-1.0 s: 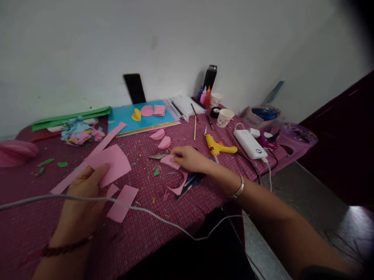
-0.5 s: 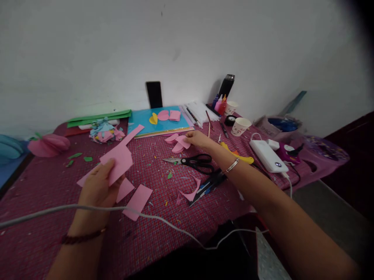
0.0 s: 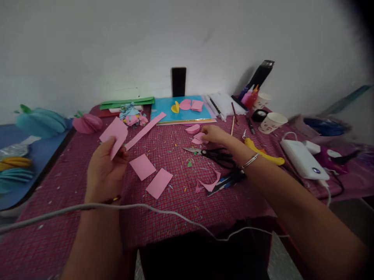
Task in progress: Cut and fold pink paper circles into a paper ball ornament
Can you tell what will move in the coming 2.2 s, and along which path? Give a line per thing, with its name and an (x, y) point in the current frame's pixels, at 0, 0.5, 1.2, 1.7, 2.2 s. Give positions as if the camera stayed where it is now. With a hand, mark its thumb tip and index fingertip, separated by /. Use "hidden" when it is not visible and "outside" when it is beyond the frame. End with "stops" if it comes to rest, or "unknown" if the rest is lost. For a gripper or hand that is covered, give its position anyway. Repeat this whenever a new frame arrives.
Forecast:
left hand: (117, 139)/(116, 140) (116, 140)/(114, 141) (116, 141)/(112, 143) (119, 140)/(115, 142) (124, 142)/(120, 141)
right hand: (204, 139)/(202, 138) (187, 146)/(182, 144) (152, 183)/(150, 179) (187, 153)/(181, 152) (199, 130)/(194, 127)

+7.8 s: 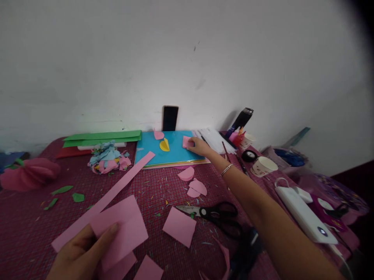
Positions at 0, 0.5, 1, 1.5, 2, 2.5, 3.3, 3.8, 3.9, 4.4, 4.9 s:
pink folded paper squares: hidden hidden (117, 223) (134, 198) (184, 140) (192, 146) stops
pink paper semicircle: (199, 187) (199, 187) (199, 187) (199, 187) (199, 187) (199, 187) (199, 187) (199, 187) (199, 187) (196, 186) (210, 178)
pink folded paper rectangle: (188, 142) (187, 142) (202, 137) (222, 222) (228, 222) (225, 220) (85, 230) (93, 244) (110, 239) (156, 220) (144, 215)
pink folded paper rectangle: (179, 226) (179, 226) (179, 226) (179, 226) (179, 226) (179, 226) (175, 223) (187, 255) stops
right hand: (186, 148)/(188, 142) (192, 142)/(191, 143) (206, 138)/(204, 138) (221, 210)/(213, 207) (232, 207)/(225, 210) (229, 207)/(223, 206) (188, 235)/(182, 231) (196, 229)/(193, 224) (205, 205)/(200, 199) (205, 192)/(199, 186) (214, 181)/(214, 182)

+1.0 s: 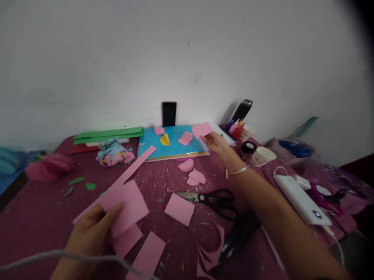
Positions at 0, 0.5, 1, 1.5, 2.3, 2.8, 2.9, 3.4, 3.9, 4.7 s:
pink folded paper squares: (127, 205) (140, 185) (185, 133) (193, 139) stops
pink paper semicircle: (198, 177) (198, 177) (198, 177) (198, 177) (198, 177) (198, 177) (198, 177) (195, 174) (207, 165) (191, 184)
pink folded paper rectangle: (202, 130) (218, 204) (223, 203) (220, 200) (101, 206) (109, 213) (121, 210) (159, 199) (148, 195) (119, 199)
pink folded paper rectangle: (179, 209) (179, 209) (179, 209) (179, 209) (177, 205) (187, 231) stops
left hand: (129, 205)/(126, 202) (142, 184)/(139, 179) (188, 133)/(187, 132) (221, 204)/(217, 200) (104, 212)/(98, 210) (111, 219)/(110, 229) (121, 219)/(125, 219) (157, 204)/(152, 189) (140, 197)/(139, 207) (121, 198)/(114, 193)
right hand: (205, 130)/(204, 130) (217, 193)/(211, 192) (227, 190)/(222, 194) (223, 189)/(219, 189) (188, 216)/(184, 212) (196, 210)/(193, 206) (203, 191)/(199, 186) (205, 180)/(199, 175) (212, 169)/(212, 170) (191, 196)/(199, 188)

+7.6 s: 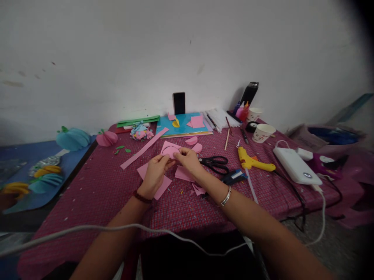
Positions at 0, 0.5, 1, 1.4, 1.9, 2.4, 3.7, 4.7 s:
left hand: (173, 155)/(171, 157) (172, 153)/(171, 157) (164, 151)/(165, 155) (169, 152)/(168, 159) (161, 148)/(166, 158) (165, 151)/(164, 154) (163, 151)/(162, 156) (165, 153)/(163, 156)
right hand: (175, 153)/(181, 158) (174, 153)/(180, 158) (179, 142)/(175, 154) (173, 149)/(176, 154) (174, 150)/(177, 154) (176, 150)/(178, 154) (174, 155)/(178, 158) (175, 155)/(178, 159)

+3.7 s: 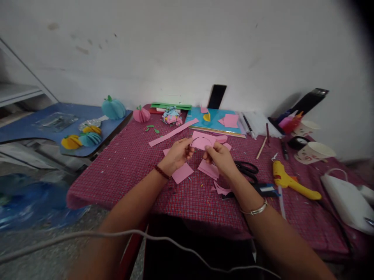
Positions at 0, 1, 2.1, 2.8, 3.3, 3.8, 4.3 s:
left hand: (194, 139)/(192, 144) (195, 142)/(193, 144) (199, 145)/(194, 147) (196, 137)/(195, 142) (207, 147)/(203, 160) (202, 143)/(196, 156) (203, 145)/(197, 152)
right hand: (205, 146)/(207, 151) (205, 147)/(206, 151) (214, 137)/(210, 148) (207, 146)/(209, 149) (207, 145)/(209, 149) (213, 141)/(207, 150) (203, 149)/(206, 155)

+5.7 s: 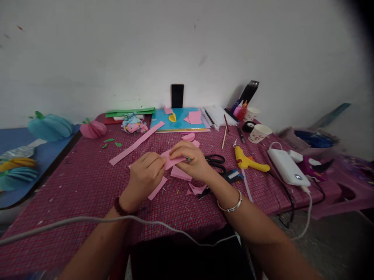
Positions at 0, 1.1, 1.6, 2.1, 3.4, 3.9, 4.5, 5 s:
pink paper semicircle: (169, 158) (155, 146) (180, 158) (187, 159) (192, 181) (198, 181) stops
pink folded paper rectangle: (171, 160) (155, 139) (177, 144) (184, 151) (197, 177) (202, 173) (201, 171) (200, 171)
black-handled scissors: (213, 162) (205, 159) (251, 200) (219, 194) (230, 161) stops
left hand: (165, 163)/(167, 168) (162, 149)/(152, 154) (193, 161)/(176, 168) (197, 159)/(189, 162) (197, 189)/(196, 183) (204, 189)/(202, 180) (199, 185)/(198, 182) (199, 183)/(197, 186)
right hand: (173, 160)/(172, 162) (215, 164)/(207, 154) (258, 241)/(218, 174) (227, 224)/(196, 183) (212, 178)/(214, 174) (203, 179)/(209, 180) (201, 177)/(207, 177) (201, 176)/(207, 177)

